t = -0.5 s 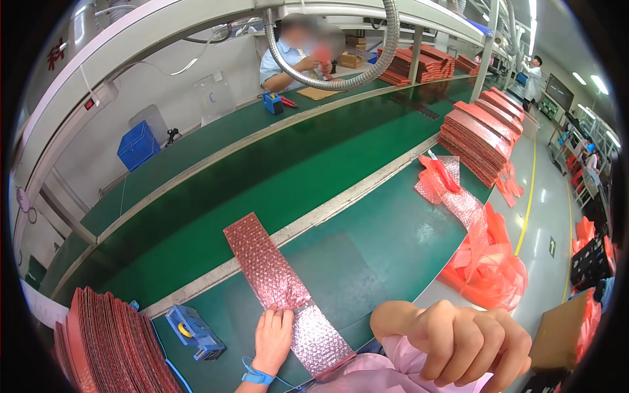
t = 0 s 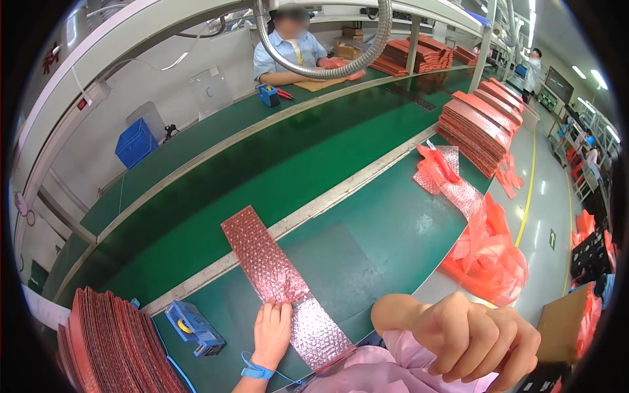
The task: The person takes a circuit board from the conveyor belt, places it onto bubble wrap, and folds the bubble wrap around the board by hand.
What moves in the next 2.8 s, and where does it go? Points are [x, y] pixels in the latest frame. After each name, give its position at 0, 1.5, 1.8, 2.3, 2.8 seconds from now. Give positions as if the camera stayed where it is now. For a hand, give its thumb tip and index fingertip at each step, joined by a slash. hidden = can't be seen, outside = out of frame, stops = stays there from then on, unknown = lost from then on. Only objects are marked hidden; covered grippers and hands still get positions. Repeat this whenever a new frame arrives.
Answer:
right hand: [517, 376]/outside [525, 378]/outside outside [462, 376]/[423, 385] [306, 296]/[301, 284]

